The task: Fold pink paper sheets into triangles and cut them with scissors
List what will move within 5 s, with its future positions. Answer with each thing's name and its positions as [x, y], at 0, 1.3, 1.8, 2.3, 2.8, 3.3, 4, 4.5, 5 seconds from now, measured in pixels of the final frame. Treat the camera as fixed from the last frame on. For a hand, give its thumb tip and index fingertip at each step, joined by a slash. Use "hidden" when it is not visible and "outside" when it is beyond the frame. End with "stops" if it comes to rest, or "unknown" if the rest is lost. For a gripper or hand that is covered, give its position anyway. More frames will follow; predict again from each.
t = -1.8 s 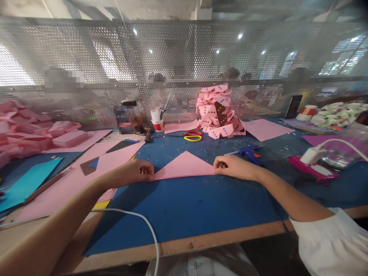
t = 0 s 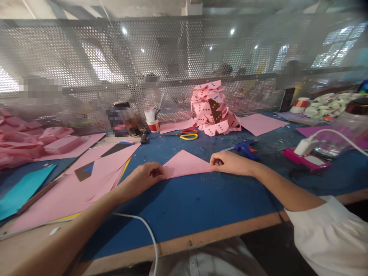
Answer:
left hand: [165, 175]/[162, 177] [171, 176]/[170, 176] [178, 172]/[173, 175] [176, 172]/[176, 173] [176, 172]/[179, 174] [176, 171]/[181, 174] [176, 172]/[186, 173] [182, 173]/[186, 173] [188, 170]/[184, 173]

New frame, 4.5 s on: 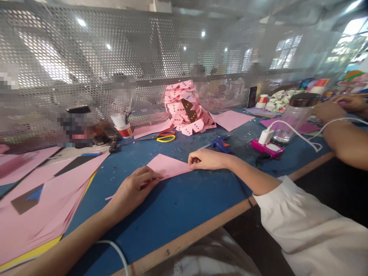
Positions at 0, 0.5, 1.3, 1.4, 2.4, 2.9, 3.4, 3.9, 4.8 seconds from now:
left hand: [157, 180]/[163, 178] [164, 175]/[161, 179] [165, 176]/[162, 177] [165, 176]/[162, 177] [164, 176]/[164, 177] [163, 177]/[171, 177] stops
right hand: [192, 168]/[192, 168] [192, 169]/[191, 168] [194, 167]/[195, 167] [194, 168]/[195, 168] [197, 167]/[196, 168] [197, 167]/[194, 167] [180, 168]/[180, 169] [174, 174]/[174, 173] [181, 173]/[181, 172]

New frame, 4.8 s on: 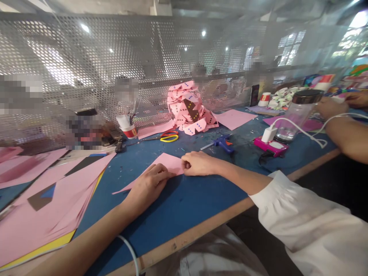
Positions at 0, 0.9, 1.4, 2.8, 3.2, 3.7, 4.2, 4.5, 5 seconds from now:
left hand: [168, 176]/[177, 176] [168, 175]/[176, 175] [168, 176]/[176, 175] [165, 177]/[167, 177] [162, 178]/[160, 181] [154, 180]/[152, 183] [146, 184]/[145, 186] [139, 186]/[138, 189] [133, 189]/[134, 190]
right hand: [186, 171]/[185, 171] [197, 168]/[196, 168] [204, 167]/[198, 167] [181, 173]/[182, 171] stops

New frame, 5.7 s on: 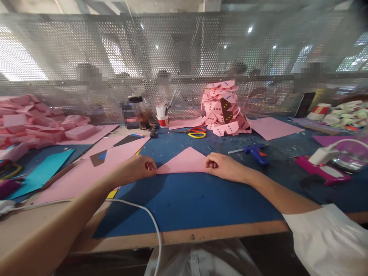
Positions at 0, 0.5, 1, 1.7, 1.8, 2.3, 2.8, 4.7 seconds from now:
left hand: [154, 171]/[155, 173] [149, 172]/[150, 175] [149, 171]/[149, 175] [154, 171]/[150, 172] [153, 171]/[151, 170] [165, 165]/[163, 166] [171, 169]/[168, 170] [172, 172]/[177, 169]

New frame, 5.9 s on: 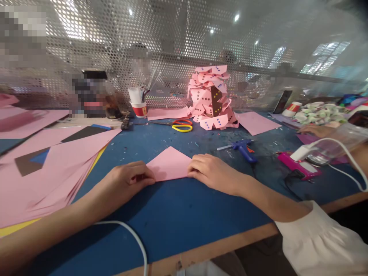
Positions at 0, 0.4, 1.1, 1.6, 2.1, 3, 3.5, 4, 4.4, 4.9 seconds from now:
left hand: [155, 179]/[153, 180] [155, 178]/[149, 178] [145, 181]/[139, 182] [138, 184]/[134, 183] [133, 185]/[127, 185] [132, 183]/[128, 185] [162, 178]/[159, 180] stops
right hand: [188, 174]/[191, 176] [189, 173]/[193, 173] [192, 173]/[195, 174] [198, 173]/[198, 173] [201, 172]/[201, 172] [204, 172]/[204, 172] [204, 172]/[204, 172] [183, 180]/[183, 177] [178, 177]/[179, 177] [176, 175]/[179, 176]

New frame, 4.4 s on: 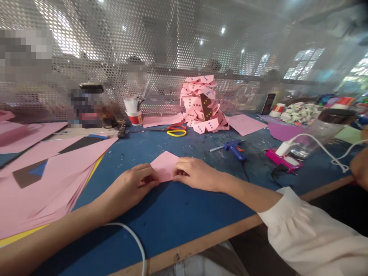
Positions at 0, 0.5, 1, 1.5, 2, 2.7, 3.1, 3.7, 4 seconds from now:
left hand: [158, 180]/[156, 184] [161, 180]/[156, 183] [161, 178]/[155, 183] [161, 178]/[153, 182] [162, 178]/[154, 182] [157, 180]/[150, 182] [148, 182]/[142, 183] [134, 186]/[128, 189] [130, 186]/[124, 191]
right hand: [174, 179]/[175, 178] [172, 177]/[175, 177] [173, 176]/[176, 177] [172, 176]/[176, 177] [175, 177]/[181, 176] [185, 176]/[189, 174] [188, 176]/[194, 173] [196, 174]/[201, 173] [199, 174]/[204, 173]

